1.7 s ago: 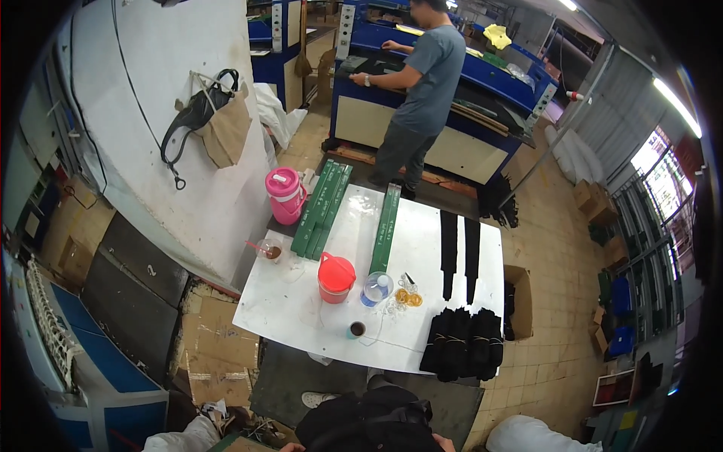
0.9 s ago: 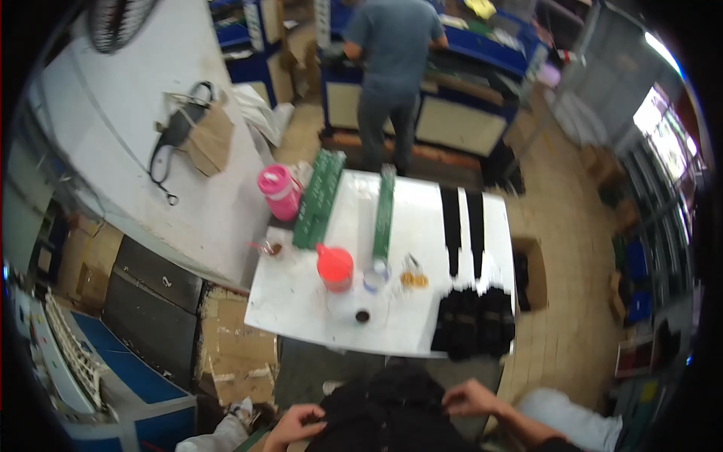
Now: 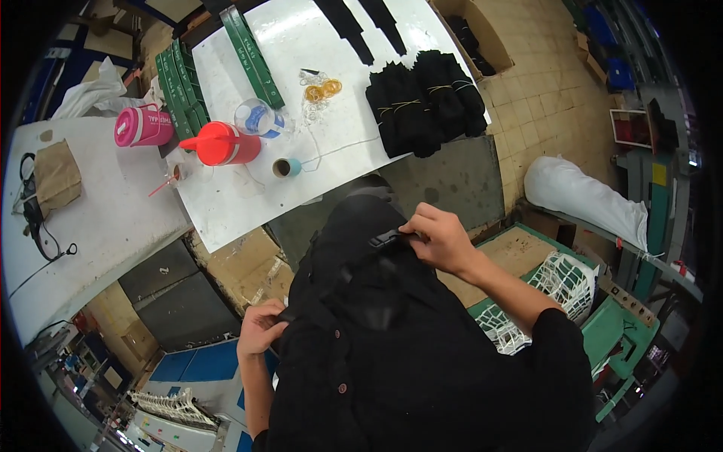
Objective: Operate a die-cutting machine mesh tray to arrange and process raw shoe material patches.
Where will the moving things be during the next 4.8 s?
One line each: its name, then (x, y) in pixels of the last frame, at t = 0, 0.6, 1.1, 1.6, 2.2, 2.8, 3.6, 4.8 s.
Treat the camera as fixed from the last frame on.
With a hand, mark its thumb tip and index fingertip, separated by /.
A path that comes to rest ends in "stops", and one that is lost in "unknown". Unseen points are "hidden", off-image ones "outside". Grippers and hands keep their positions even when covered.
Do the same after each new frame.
sliding machine tray covered with cream mesh-cut sheet: (175, 407) (175, 407) (175, 407) (175, 407) (175, 407) (175, 407) (175, 407) (157, 396)
left hand: (288, 326)/(287, 320) (327, 321)/(324, 325) (399, 315)/(389, 313) (359, 311)/(345, 306) (299, 310)/(286, 299) (233, 335)/(228, 328) (163, 360)/(161, 355) (158, 377)/(165, 378)
right hand: (409, 237)/(402, 228) (406, 233)/(390, 232) (432, 205)/(401, 203) (337, 245)/(331, 247) (298, 297)/(291, 293) (228, 317)/(225, 316) (158, 349)/(163, 356) (147, 369)/(150, 376)

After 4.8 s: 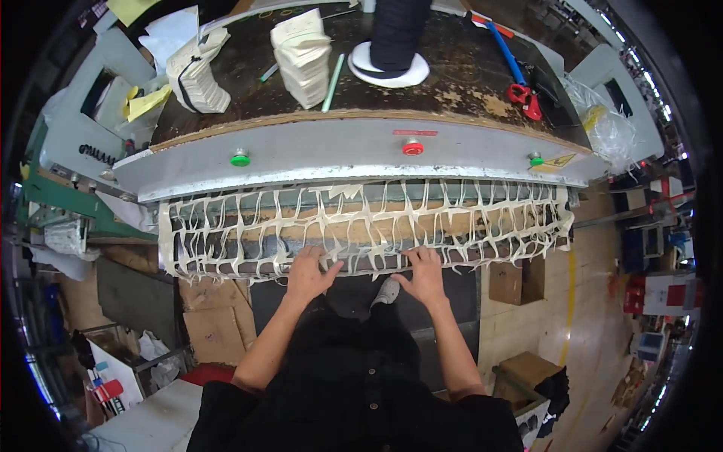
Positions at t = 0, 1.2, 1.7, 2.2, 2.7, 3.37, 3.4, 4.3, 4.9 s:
green metal cutting die: hidden (491, 215) (458, 218) (477, 218) (477, 224) (480, 225) (479, 224) hidden hidden
sliding machine tray covered with cream mesh-cut sheet: (364, 229) (382, 268) (413, 271) (413, 271) (413, 271) (413, 271) (413, 271) (402, 236) (400, 226)
left hand: (339, 266)/(324, 255) (319, 313)/(316, 318) (452, 232)/(456, 213) (448, 230)/(442, 211) (473, 244)/(470, 235) (474, 246)/(472, 237) (474, 245)/(472, 236) (496, 182)/(481, 194) (468, 270)/(451, 256)
right hand: (394, 277)/(404, 255) (485, 222)/(494, 202) (465, 220)/(469, 202) (484, 233)/(469, 216) (485, 241)/(489, 222) (487, 241)/(491, 223) (487, 240)/(490, 222) (483, 281)/(488, 264) (484, 265)/(489, 251)

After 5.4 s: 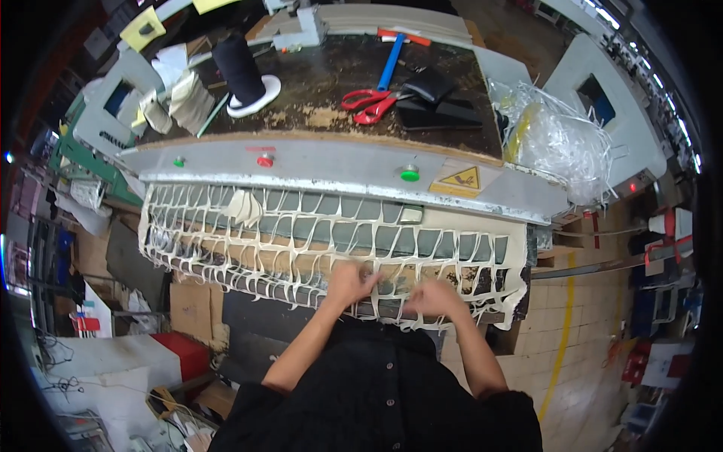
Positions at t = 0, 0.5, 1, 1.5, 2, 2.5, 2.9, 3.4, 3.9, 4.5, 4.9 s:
green metal cutting die: (411, 215) (415, 241) (428, 285) (390, 300) (367, 316) (354, 329) (355, 324) (427, 295) (432, 237) (424, 235) (426, 230)
sliding machine tray covered with cream mesh-cut sheet: (325, 251) (323, 273) stops
small stack of cream cut patches: hidden hidden (414, 283) (372, 302) (349, 319) (338, 329) (326, 316) (248, 224) (267, 227) stops
left hand: (384, 276)/(366, 268) (405, 284)/(389, 249) (418, 296)/(410, 275) (390, 310)/(382, 292) (367, 330)/(364, 308) (352, 352)/(353, 321) (353, 336)/(351, 317) (277, 232)/(267, 216) (400, 272)/(397, 249) (399, 269)/(399, 259) (400, 253)/(398, 252)
right hand: (407, 299)/(412, 286) (410, 261)/(409, 245) (426, 289)/(422, 279) (399, 307)/(395, 297) (381, 326)/(373, 316) (371, 337)/(360, 329) (366, 334)/(360, 321) (450, 297)/(448, 292) (427, 259)/(438, 236) (416, 257)/(425, 232) (443, 260)/(445, 250)

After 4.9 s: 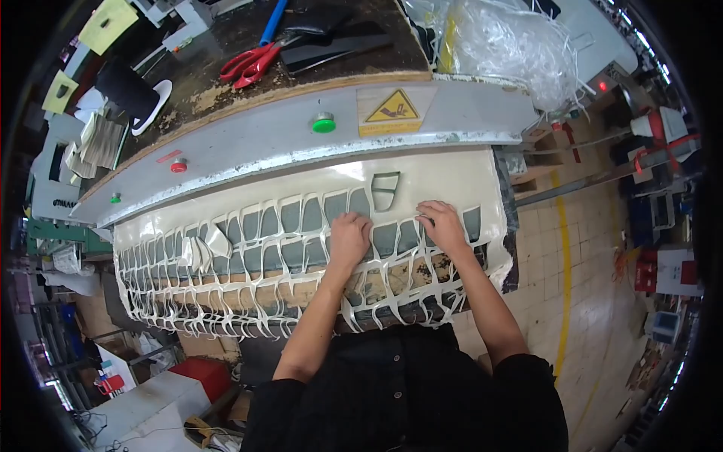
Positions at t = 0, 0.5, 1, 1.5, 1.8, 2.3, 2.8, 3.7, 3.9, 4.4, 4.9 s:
green metal cutting die: (384, 191) (384, 191) (383, 199) (389, 210) (393, 212) (377, 176) (377, 176) (377, 176) (383, 190) (411, 197) (412, 201)
sliding machine tray covered with cream mesh-cut sheet: (307, 251) (307, 251) (307, 251) (307, 251) (307, 251) (303, 246) (300, 225) (306, 236) (309, 248) stops
left hand: (368, 223)/(366, 223) (376, 230)/(377, 228) (379, 247)/(374, 231) (390, 254)/(375, 225) (395, 256)/(380, 226) (352, 168)/(339, 170) (350, 256)/(343, 254) (367, 232)/(355, 229) (394, 205)/(371, 184) (404, 224)/(417, 219) (400, 227)/(396, 214)
right hand: (417, 219)/(417, 207) (423, 224)/(419, 224) (392, 228)/(396, 201) (390, 236)/(393, 208) (394, 236)/(396, 208) (398, 275)/(401, 256) (392, 272)/(392, 249) (402, 265)/(408, 258) (411, 214)/(416, 203) (430, 225)/(434, 193) (416, 223)/(417, 199)

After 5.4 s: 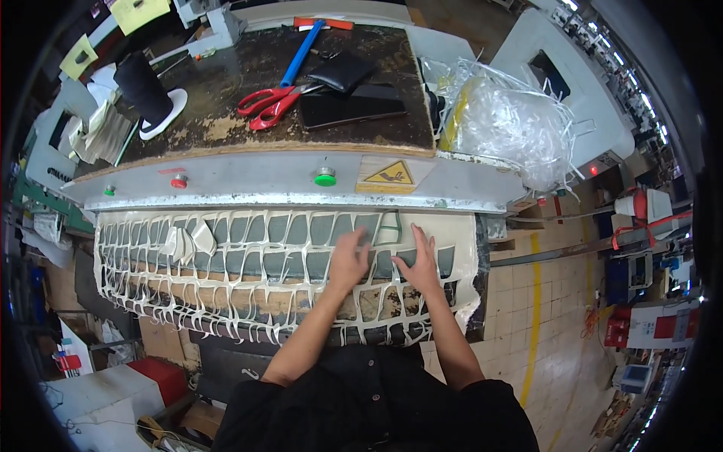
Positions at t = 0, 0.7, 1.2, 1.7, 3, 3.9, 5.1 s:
green metal cutting die: (389, 228) hidden hidden (378, 233) (414, 256) hidden (412, 250)
sliding machine tray covered with cream mesh-cut sheet: (282, 273) (294, 274) (296, 267) (294, 281) (294, 281) (287, 256) (286, 292)
left hand: (369, 241)/(363, 231) (329, 317)/(324, 300) (330, 301)/(323, 282) (393, 250)/(369, 224) (400, 294)/(400, 265) (339, 304)/(332, 290) (422, 261)/(403, 235)
right hand: (395, 255)/(409, 231) (365, 324)/(370, 300) (370, 300)/(372, 283) (403, 255)/(407, 248) (404, 279)/(417, 251) (376, 315)/(385, 295) (428, 265)/(432, 255)

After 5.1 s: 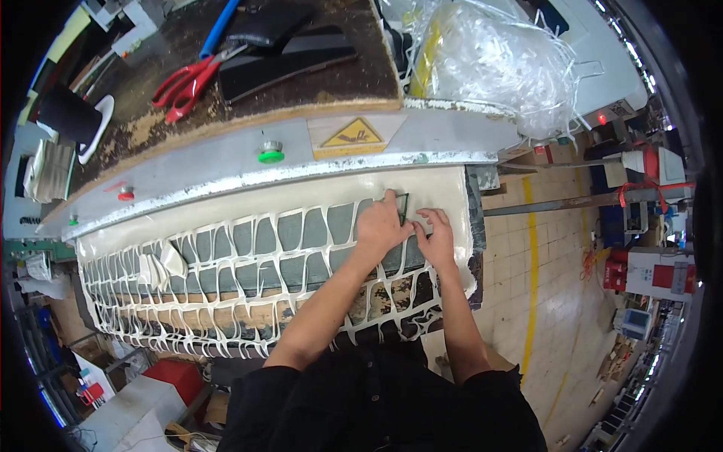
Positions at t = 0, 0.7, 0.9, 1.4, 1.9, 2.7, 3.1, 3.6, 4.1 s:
green metal cutting die: (396, 209) (331, 287) (273, 306) (278, 283) (409, 211) (402, 218) (406, 217) (396, 175) hidden
sliding machine tray covered with cream mesh-cut sheet: (277, 271) (277, 271) (277, 271) (277, 271) (277, 271) (277, 271) (277, 271) (265, 246) (270, 230)
thick stack of cream cut patches: hidden (332, 306) (294, 298) (228, 276) stops
left hand: (409, 220)/(385, 193) (335, 305)/(332, 289) (276, 318)/(281, 302) (289, 291)/(257, 275) (407, 213)/(430, 203) (386, 245)/(384, 234) (391, 242)/(389, 230) (229, 155)/(229, 173) (261, 159)/(257, 182)
right hand: (416, 224)/(419, 212) (333, 291)/(328, 261) (305, 272)/(295, 260) (366, 212)/(363, 202) (428, 237)/(434, 215) (404, 239)/(410, 215) (408, 235)/(415, 212) (400, 267)/(404, 248) (399, 276)/(403, 259)

